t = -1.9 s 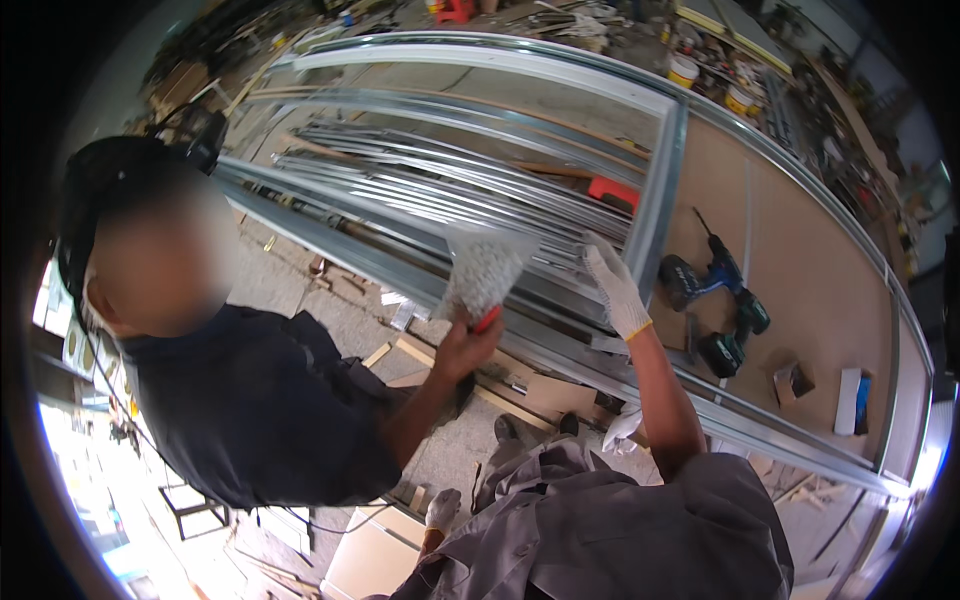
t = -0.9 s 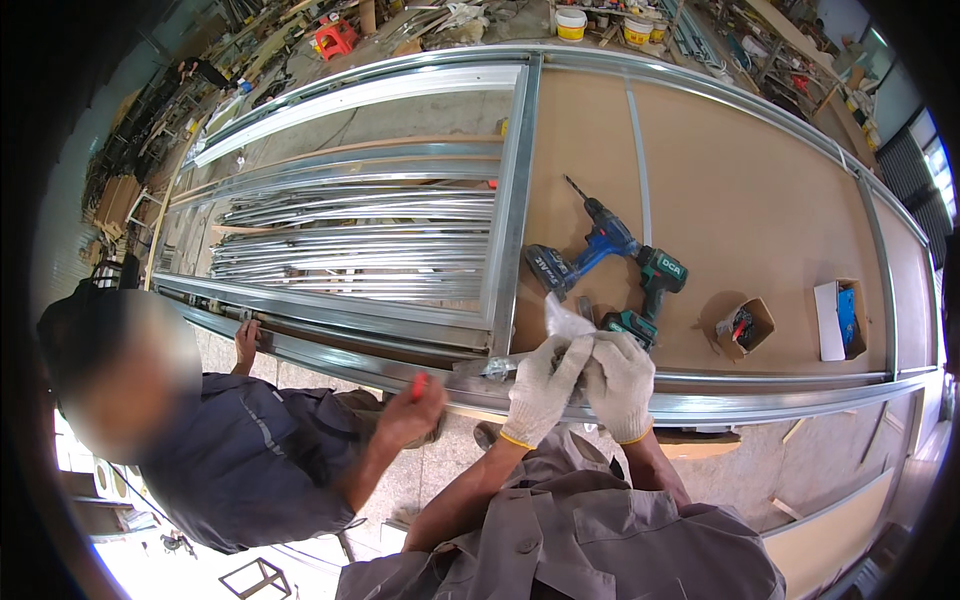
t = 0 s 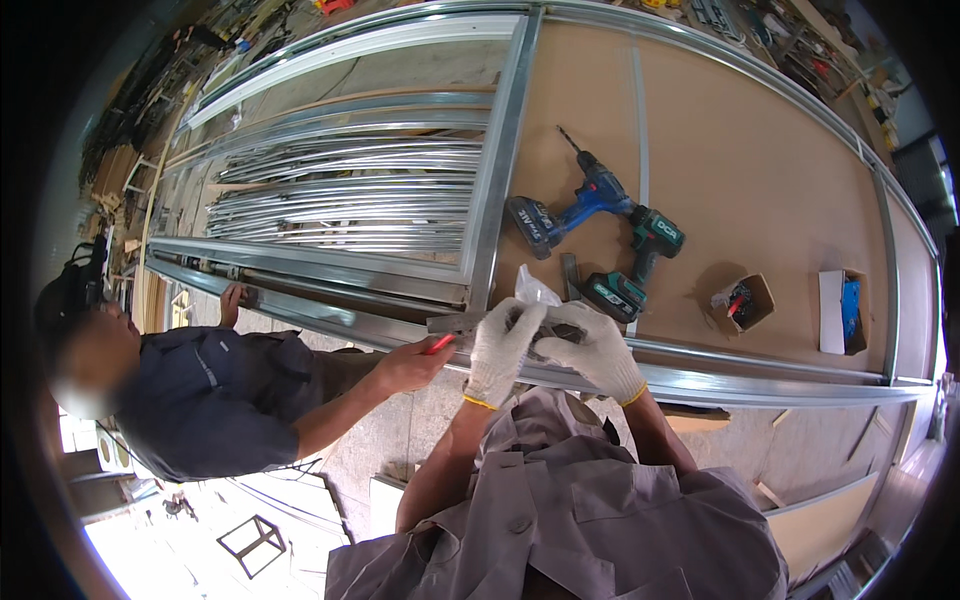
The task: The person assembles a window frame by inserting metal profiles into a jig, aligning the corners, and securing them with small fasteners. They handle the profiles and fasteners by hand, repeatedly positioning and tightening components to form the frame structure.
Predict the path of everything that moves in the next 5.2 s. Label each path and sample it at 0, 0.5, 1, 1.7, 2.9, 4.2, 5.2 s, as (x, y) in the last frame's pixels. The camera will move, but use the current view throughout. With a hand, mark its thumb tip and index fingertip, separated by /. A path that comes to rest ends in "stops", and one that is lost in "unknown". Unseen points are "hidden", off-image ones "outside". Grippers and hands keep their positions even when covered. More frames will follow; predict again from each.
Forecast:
clear plastic bag of small white caps: (537, 297) (548, 312) (503, 314) (540, 305) (526, 313) (525, 277) (530, 275)
left hand: (539, 309)/(538, 317) (554, 333)/(554, 321) (536, 329)/(537, 328) (530, 311)/(538, 322) (533, 310)/(532, 313) (530, 302)/(521, 302) (574, 275)/(564, 274)
right hand: (544, 349)/(544, 323) (568, 349)/(567, 336) (541, 352)/(545, 333) (534, 337)/(548, 317) (541, 325)/(537, 317) (553, 307)/(545, 298) (586, 277)/(589, 266)

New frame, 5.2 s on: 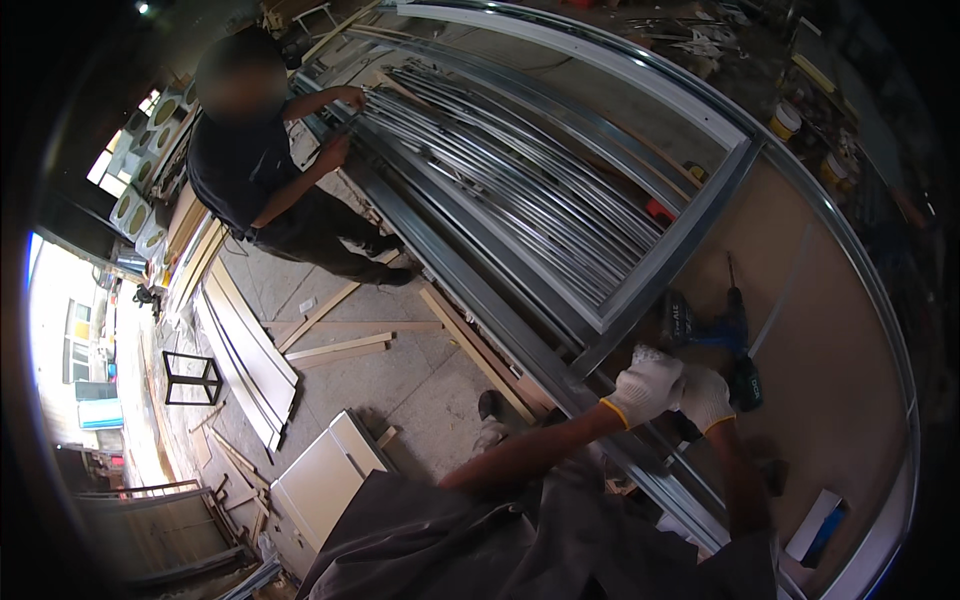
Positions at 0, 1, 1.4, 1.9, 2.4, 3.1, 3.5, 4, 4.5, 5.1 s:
clear plastic bag of small white caps: (660, 364) (662, 387) (656, 373) (658, 377) (681, 373) stops
left hand: (682, 383)/(673, 377) (676, 380)/(667, 373) (637, 362)/(633, 351) (506, 294)/(501, 288) (504, 275)/(504, 273) (546, 246)/(550, 202) (541, 180)/(547, 195) (535, 175)/(544, 186) (524, 171)/(533, 184) (496, 153)/(519, 157)
right hand: (677, 387)/(682, 380) (684, 380)/(678, 368) (696, 377)/(698, 368) (732, 388)/(727, 388) (763, 406)/(777, 399) (521, 212)/(523, 197) (549, 188)/(548, 184) (549, 183)/(546, 182) (543, 175)/(539, 173) (535, 161)/(536, 163)

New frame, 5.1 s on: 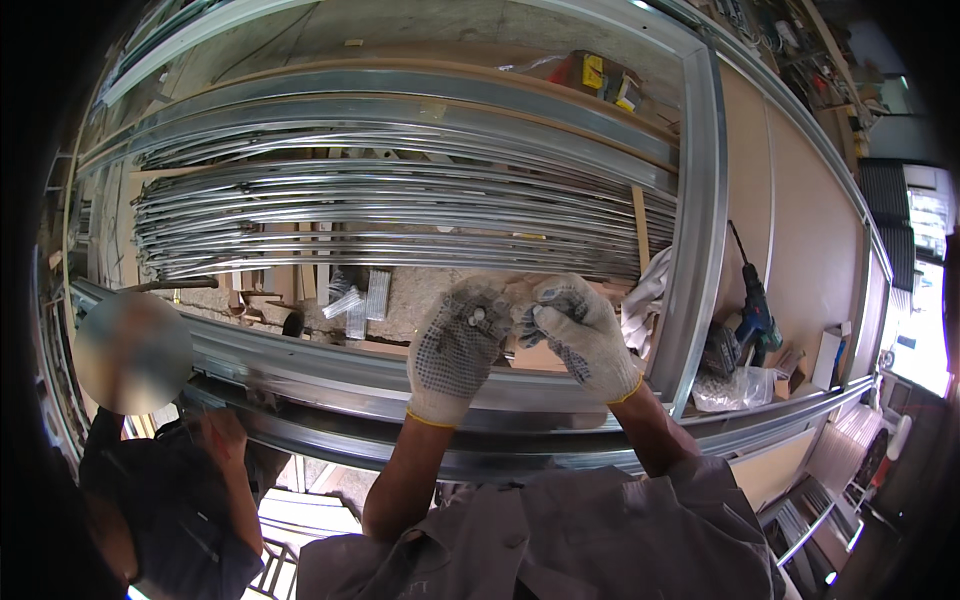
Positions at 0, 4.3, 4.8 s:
left hand: (438, 303)/(477, 284) (209, 293)/(208, 295) (190, 331)/(190, 322)

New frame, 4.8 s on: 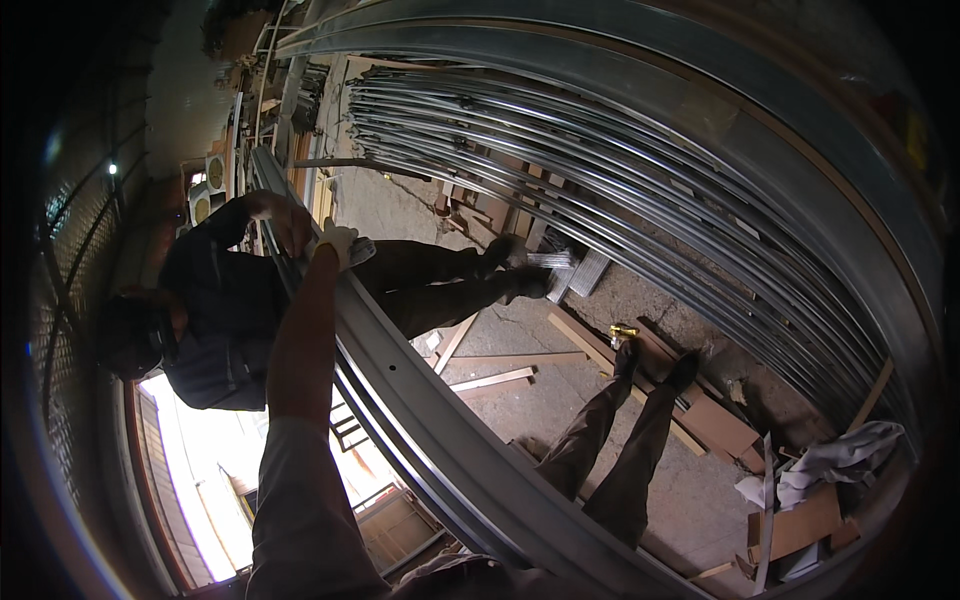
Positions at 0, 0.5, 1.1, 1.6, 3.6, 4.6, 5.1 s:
left hand: (342, 253)/(346, 243) (360, 235)/(371, 208) (395, 362)/(382, 328) (410, 376)/(408, 356) (402, 376)/(393, 347) (412, 382)/(404, 357) (403, 385)/(399, 359)

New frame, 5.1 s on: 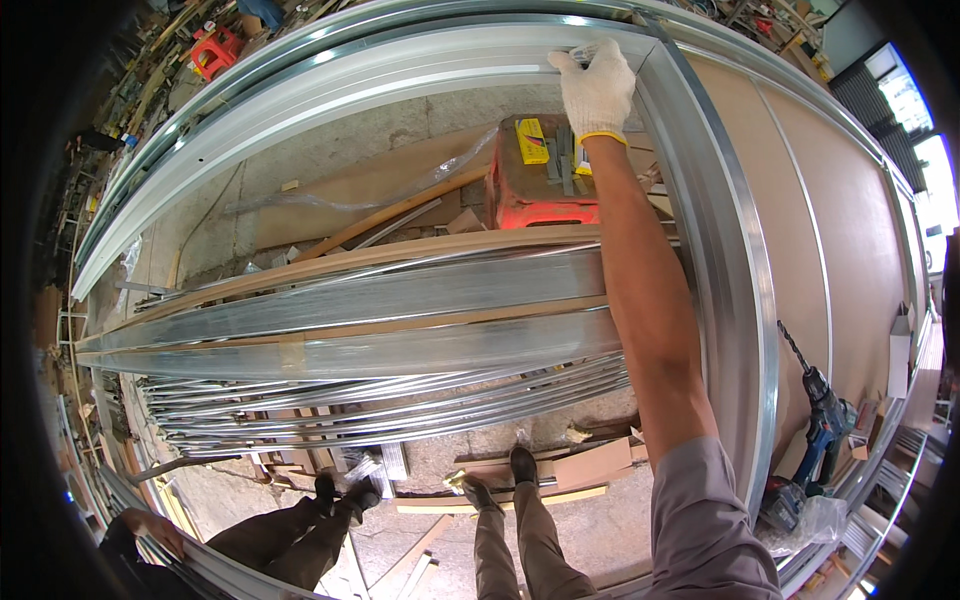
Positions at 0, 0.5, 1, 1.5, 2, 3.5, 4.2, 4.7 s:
left hand: outside/(290, 597) (307, 593)/(290, 580) outside outside/(556, 599) outside outside outside outside
right hand: (553, 54)/(587, 58) (560, 67)/(580, 64) (511, 586)/(504, 569) outside outside outside (645, 592)/(630, 581) (639, 592)/(634, 584)

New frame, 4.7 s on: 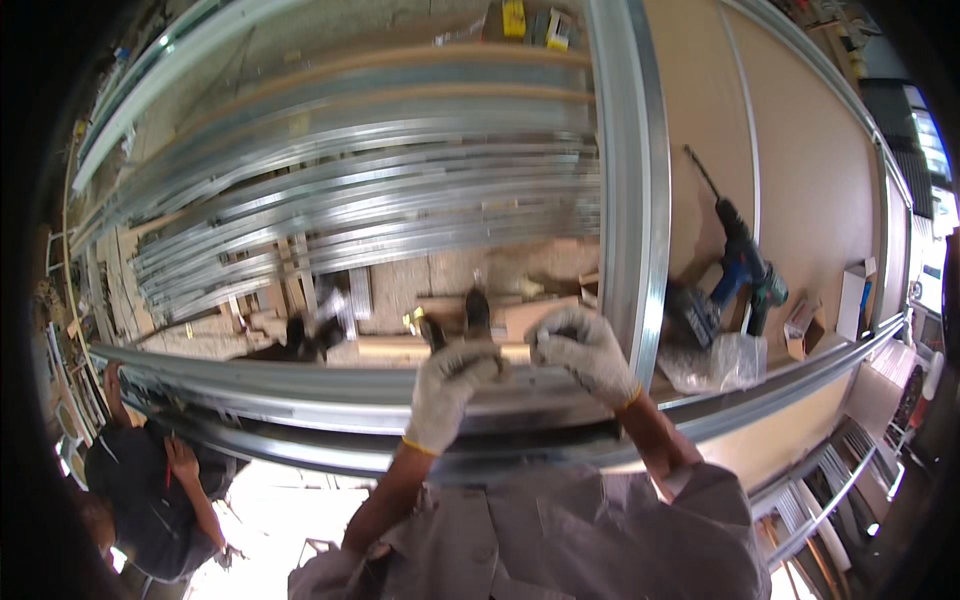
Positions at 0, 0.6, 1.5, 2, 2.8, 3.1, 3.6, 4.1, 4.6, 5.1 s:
small white plastic cap: hidden (530, 368) (510, 403) (463, 465) (431, 519) hidden hidden hidden hidden hidden
left hand: (489, 366)/(498, 352) (481, 371)/(492, 353) (463, 418)/(469, 396) (452, 472)/(448, 451) (412, 522)/(417, 493) (396, 520)/(410, 496) (428, 472)/(433, 460) (431, 429)/(442, 418) (413, 445)/(426, 453) (405, 446)/(425, 461)
right hand: (544, 344)/(541, 336) (525, 376)/(524, 359) (515, 408)/(498, 394) (468, 474)/(459, 456) (441, 524)/(424, 512) (434, 525)/(424, 517) (461, 488)/(457, 477) (470, 482)/(459, 473) (436, 468)/(419, 456) (419, 463)/(409, 459)

